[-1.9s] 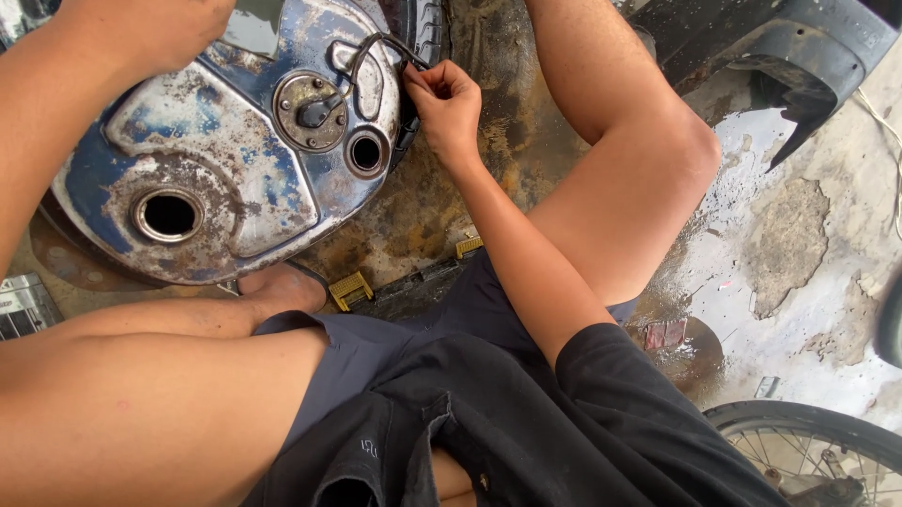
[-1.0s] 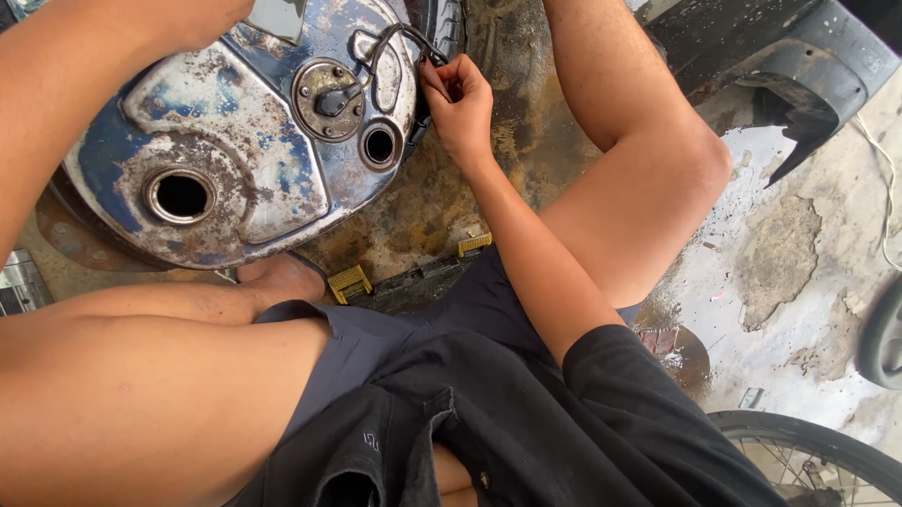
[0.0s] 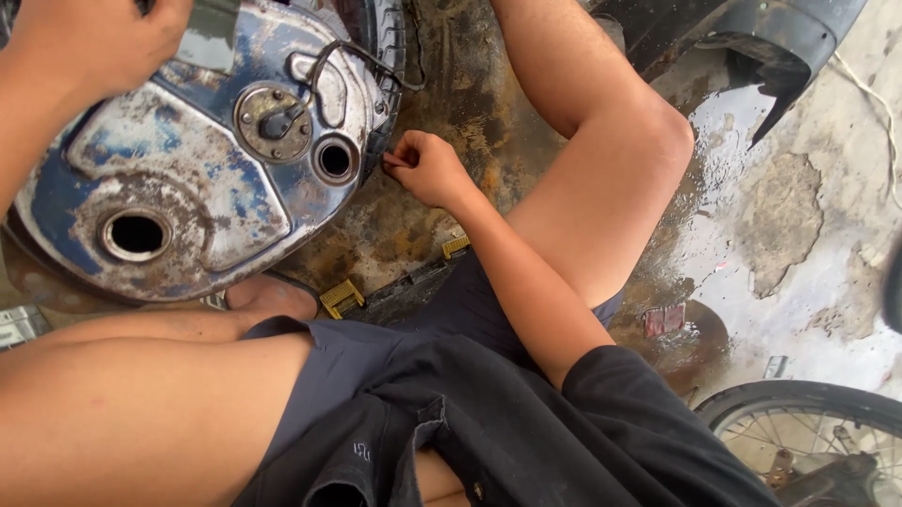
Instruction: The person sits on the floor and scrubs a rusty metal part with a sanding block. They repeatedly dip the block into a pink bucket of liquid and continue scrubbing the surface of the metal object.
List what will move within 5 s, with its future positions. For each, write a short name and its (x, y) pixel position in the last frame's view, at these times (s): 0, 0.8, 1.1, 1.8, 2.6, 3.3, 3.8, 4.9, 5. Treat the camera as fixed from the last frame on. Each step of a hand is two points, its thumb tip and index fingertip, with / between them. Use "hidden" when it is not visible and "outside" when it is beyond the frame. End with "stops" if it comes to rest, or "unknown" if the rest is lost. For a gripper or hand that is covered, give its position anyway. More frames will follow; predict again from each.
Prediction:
dark grey sandpaper sheet: hidden (173, 9) (172, 11) (174, 9) (175, 7) (187, 17) (200, 21) (202, 13) (204, 14)
reddish-brown sanding block: (396, 159) hidden hidden hidden (402, 118) (392, 118) (391, 139) (390, 157) (394, 167)
right hand: (388, 160)/(402, 158) (397, 148)/(367, 74) (422, 143)/(365, 79) (433, 168)/(374, 117) (419, 124)/(402, 121) (383, 121)/(382, 118) (377, 141)/(385, 140) (389, 155)/(377, 75) (381, 161)/(375, 73)

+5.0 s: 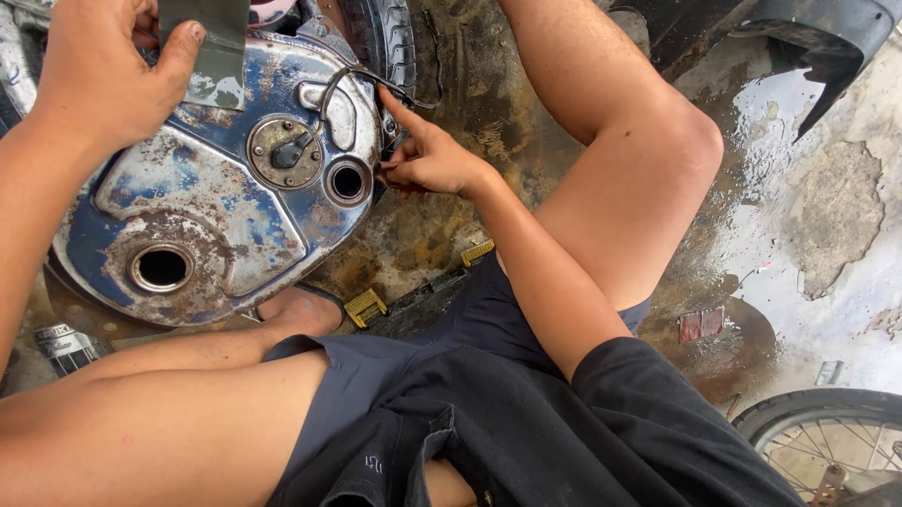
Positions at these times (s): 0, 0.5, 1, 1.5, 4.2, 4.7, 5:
reddish-brown sanding block: (402, 180) (428, 188) (440, 187) (406, 171) (407, 118) (406, 102) (404, 100)
left hand: (193, 29)/(166, 28) (192, 28)/(156, 27) (193, 32)/(171, 6) (177, 27)/(150, 17) unknown
right hand: (387, 176)/(379, 88) (395, 185)/(374, 95) (409, 188)/(378, 112) (425, 169)/(374, 89) (395, 119)/(391, 106) (397, 98)/(398, 81) (398, 96)/(405, 76)

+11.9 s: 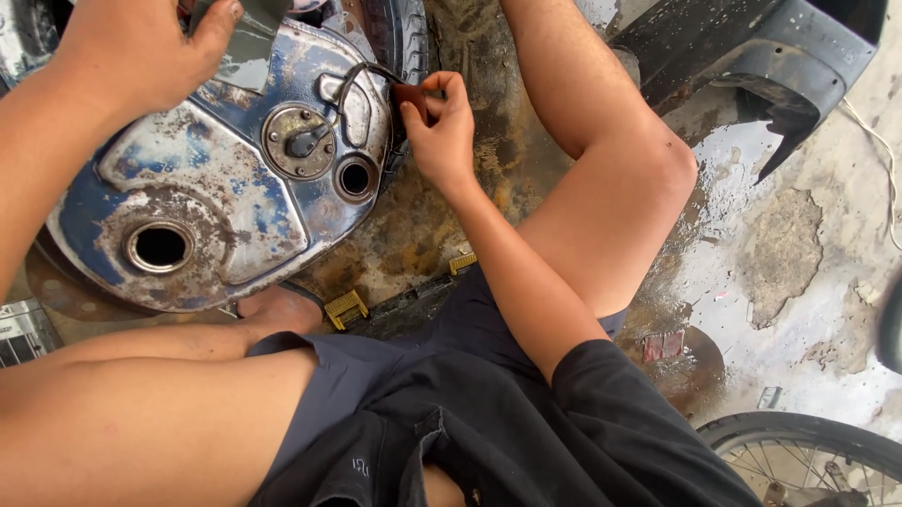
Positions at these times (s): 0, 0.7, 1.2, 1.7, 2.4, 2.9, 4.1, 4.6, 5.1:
dark grey sandpaper sheet: (251, 37) (252, 34) (254, 32) (260, 24) (272, 29) (260, 17) outside outside hidden
reddish-brown sanding block: (410, 104) (404, 136) (418, 130) (416, 118) (422, 95) (422, 133) (442, 131) (424, 139) (412, 136)
right hand: (408, 106)/(425, 92) (403, 124)/(418, 127) (421, 140)/(415, 111) (431, 168)/(399, 104) (422, 142)/(404, 85) (432, 203)/(404, 133) (434, 143)/(429, 122) (421, 150)/(415, 134) (422, 174)/(407, 131)

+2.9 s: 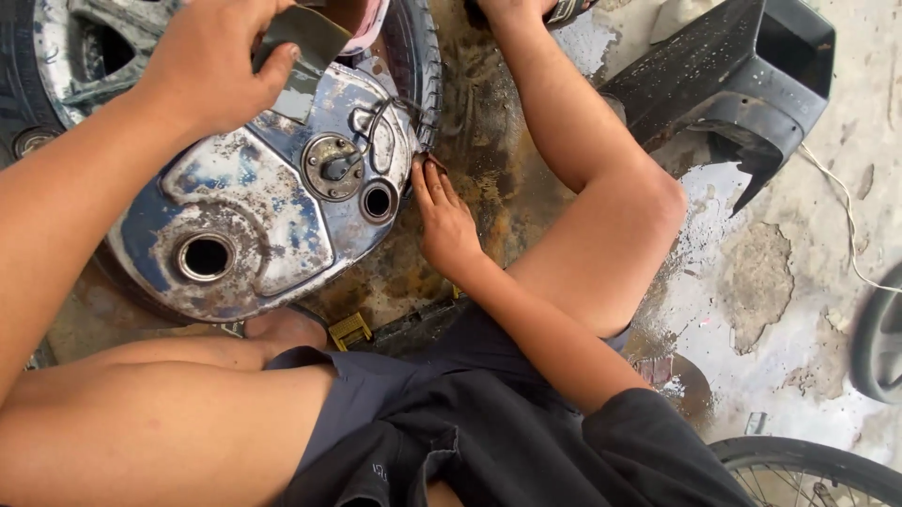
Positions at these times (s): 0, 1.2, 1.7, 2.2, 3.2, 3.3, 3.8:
dark grey sandpaper sheet: (304, 59) (318, 3) outside hidden hidden hidden hidden
reddish-brown sanding block: (433, 165) (453, 163) (436, 170) (425, 167) (428, 169) (430, 163) (424, 161)
left hand: (293, 48)/(305, 6) outside/(265, 2) outside (280, 74)/(280, 4) (282, 102)/(277, 16) (283, 101)/(277, 15) (285, 106)/(277, 23)
right hand: (440, 229)/(416, 164) (446, 173)/(441, 154) (434, 179)/(428, 165) (432, 201)/(420, 162) (420, 227)/(424, 166) (417, 216)/(427, 162) (427, 226)/(419, 162)

